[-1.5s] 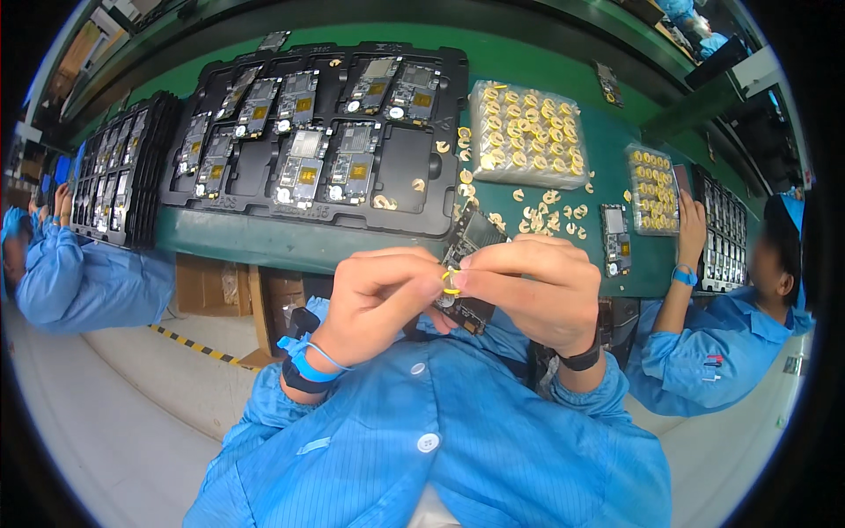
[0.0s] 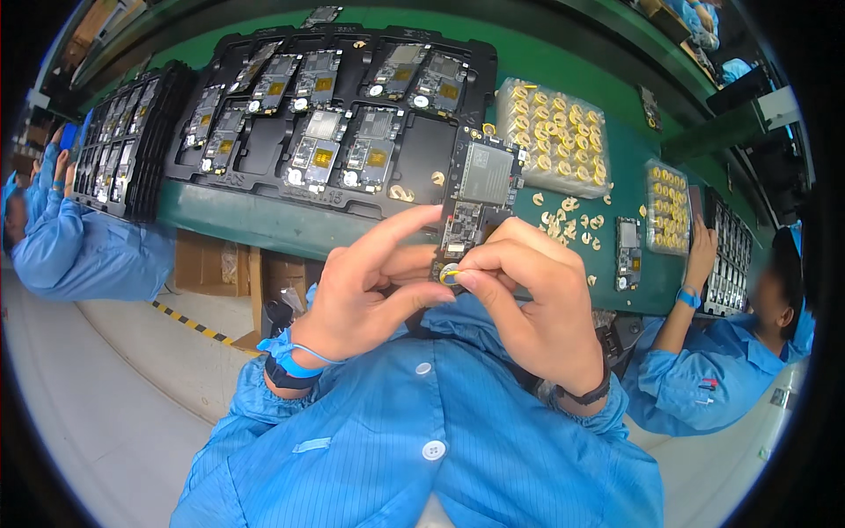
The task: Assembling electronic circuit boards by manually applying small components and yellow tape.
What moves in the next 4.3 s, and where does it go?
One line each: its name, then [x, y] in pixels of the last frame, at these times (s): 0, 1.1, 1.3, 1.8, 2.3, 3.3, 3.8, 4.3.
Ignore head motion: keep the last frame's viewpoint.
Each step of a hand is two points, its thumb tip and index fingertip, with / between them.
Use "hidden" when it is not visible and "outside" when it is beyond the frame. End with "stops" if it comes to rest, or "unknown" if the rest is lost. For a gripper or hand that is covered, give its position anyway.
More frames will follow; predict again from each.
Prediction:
black circuit board with metal shield: [475, 206] [481, 198] [478, 197] [473, 193] [461, 192] [641, 79] [664, 91] [664, 91]
yellow tape ring: [450, 273] [451, 268] [448, 264] [445, 258] [437, 253] [629, 99] [659, 100] [659, 100]
left hand: [443, 295]/[437, 203] [430, 290]/[426, 201] [433, 288]/[432, 202] [433, 284]/[431, 201] [425, 259]/[419, 188] [463, 247]/[467, 224] [410, 246]/[414, 237] [432, 255]/[437, 243]
right hand: [473, 277]/[472, 271] [465, 280]/[466, 270] [465, 283]/[475, 277] [464, 273]/[469, 268] [475, 283]/[452, 250] [620, 95]/[619, 97] [582, 140]/[587, 134] [600, 161]/[604, 151]

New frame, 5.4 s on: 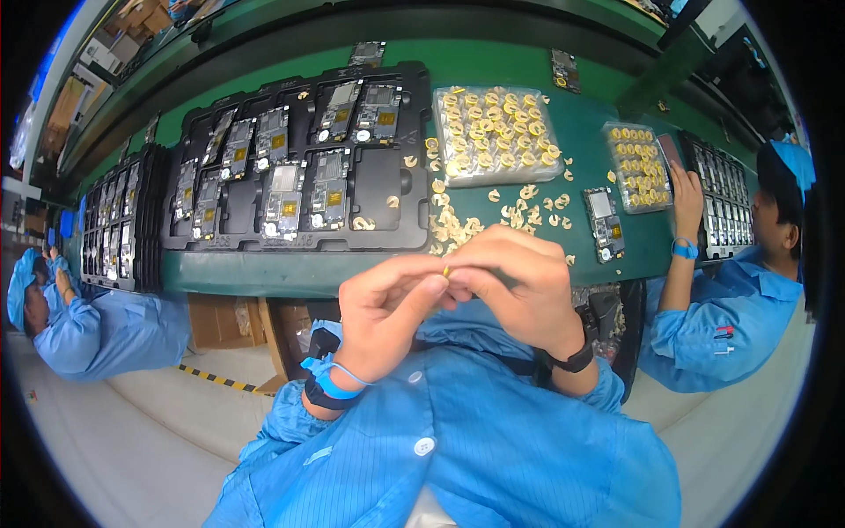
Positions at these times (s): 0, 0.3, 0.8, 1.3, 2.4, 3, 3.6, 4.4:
black circuit board with metal shield: [367, 54] [367, 54] [367, 54] [367, 54] [367, 54] [434, 47] outside [365, 196]
yellow tape ring: [446, 272] [447, 263] [441, 255] [423, 241] [552, 199] [538, 193] [543, 182] [468, 252]
left hand: [440, 283]/[453, 268] [441, 275]/[446, 256] [426, 262]/[441, 260] [410, 247]/[418, 240] [390, 166]/[393, 138] [428, 62]/[408, 56] [393, 2]/[383, 0] [369, 238]/[376, 204]
right hand: [460, 272]/[456, 255] [461, 269]/[459, 255] [457, 273]/[453, 254] [498, 246]/[501, 243] [559, 205]/[555, 209] [538, 199]/[541, 198] [542, 190]/[545, 189] [482, 255]/[480, 251]

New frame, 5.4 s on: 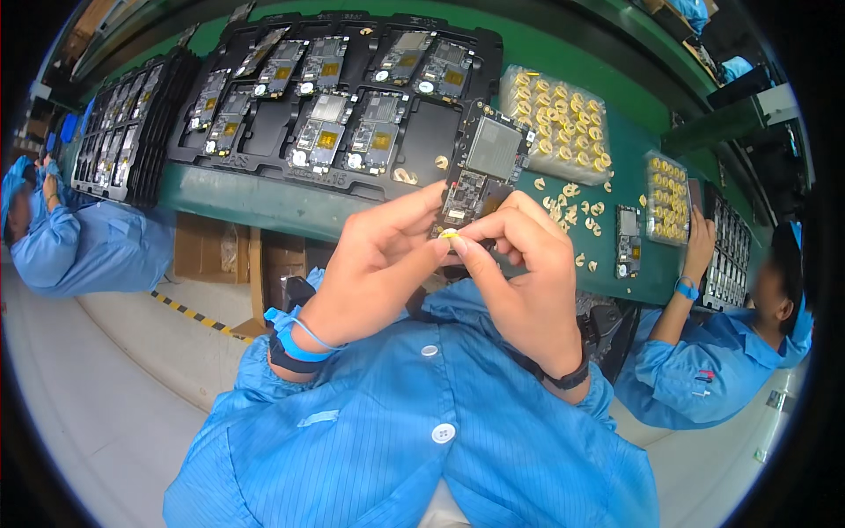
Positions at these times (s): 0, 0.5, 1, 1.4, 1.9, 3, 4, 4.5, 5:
black circuit board with metal shield: [481, 172] [484, 174] [482, 162] [607, 43] [665, 100] stops
yellow tape ring: [449, 234] [449, 238] [450, 222] [584, 88] hidden [662, 113] stops
yellow tape ring: hidden hidden hidden hidden hidden [497, 218] [479, 230] [471, 237] [462, 226]
left hand: [450, 244]/[470, 184] [446, 246]/[459, 175] [451, 223]/[463, 165] [479, 200]/[475, 152] [403, 229]/[411, 212] [485, 232]/[495, 201] [464, 231]/[479, 219] [461, 246]/[479, 231] [456, 236]/[467, 222]
right hand: [466, 244]/[474, 238] [470, 250]/[473, 240] [510, 229]/[515, 196] [609, 74]/[607, 81] [585, 109]/[586, 96] [507, 231]/[511, 215] [499, 231]/[502, 218] [492, 238]/[487, 223] [482, 232]/[482, 220]

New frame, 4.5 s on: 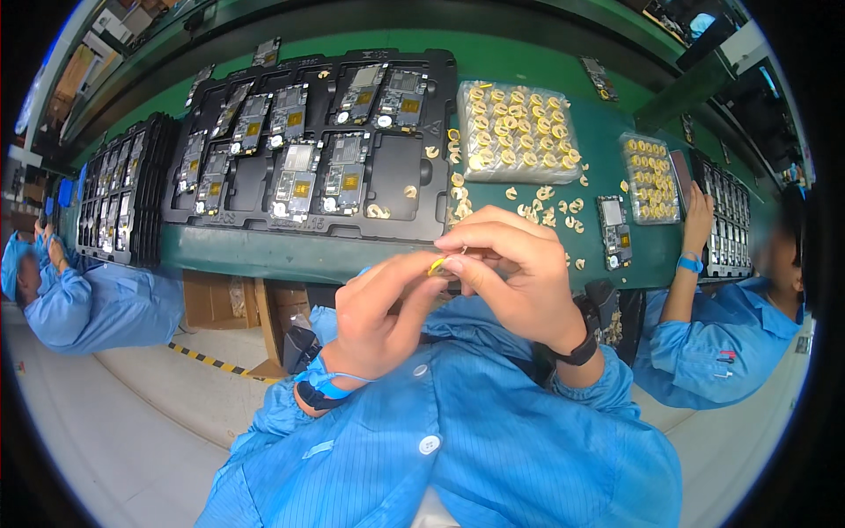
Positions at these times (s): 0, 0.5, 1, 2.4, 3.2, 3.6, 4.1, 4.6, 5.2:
black circuit board with metal shield: [296, 178] [296, 178] [296, 178] [296, 178] [296, 178] [296, 178] [296, 178] [296, 178] [308, 191]
yellow tape ring: [436, 265] [427, 255] [425, 251] [393, 244] [425, 250] [425, 246] [426, 275] [450, 253] [443, 263]
left hand: [428, 275]/[442, 259] [424, 266]/[433, 250] [424, 265]/[425, 246] [382, 250]/[391, 233] [419, 261]/[415, 239] [412, 256]/[412, 248] [415, 281]/[418, 274] [292, 191]/[286, 184] [296, 210]/[285, 196]
right hand: [456, 263]/[449, 250] [447, 258]/[445, 247] [440, 257]/[444, 245] [506, 242]/[504, 231] [435, 249]/[427, 248] [433, 252]/[432, 248] [441, 279]/[442, 264] [458, 255]/[459, 253] [452, 264]/[448, 258]

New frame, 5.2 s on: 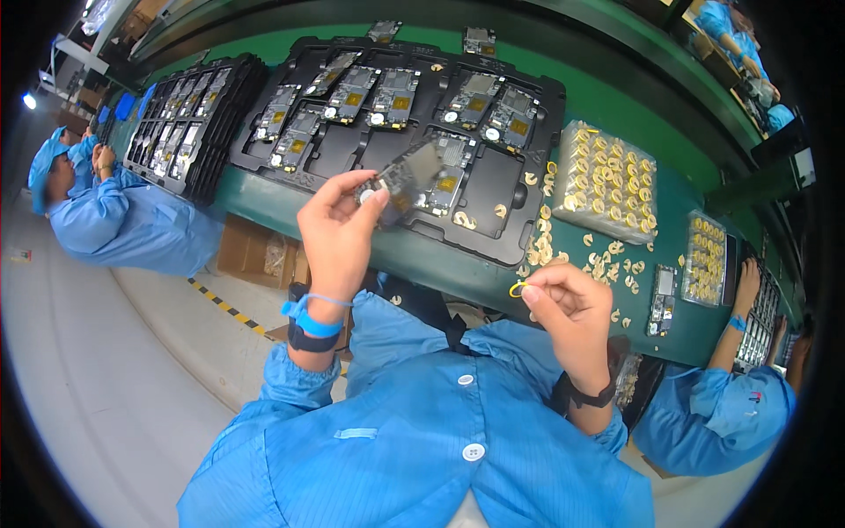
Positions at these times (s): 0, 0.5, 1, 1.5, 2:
black circuit board with metal shield: [403, 180] [520, 227] [519, 229] stops
yellow tape ring: [519, 290] [482, 270] [476, 275] stops
left hand: [384, 194]/[375, 176] [459, 262]/[479, 227] [461, 282]/[477, 232] [471, 289]/[480, 240] [466, 283]/[477, 240]
right hand: [527, 293]/[525, 287] [497, 274]/[496, 270] [492, 283]/[489, 278] [488, 284]/[492, 286] [483, 287]/[491, 280]

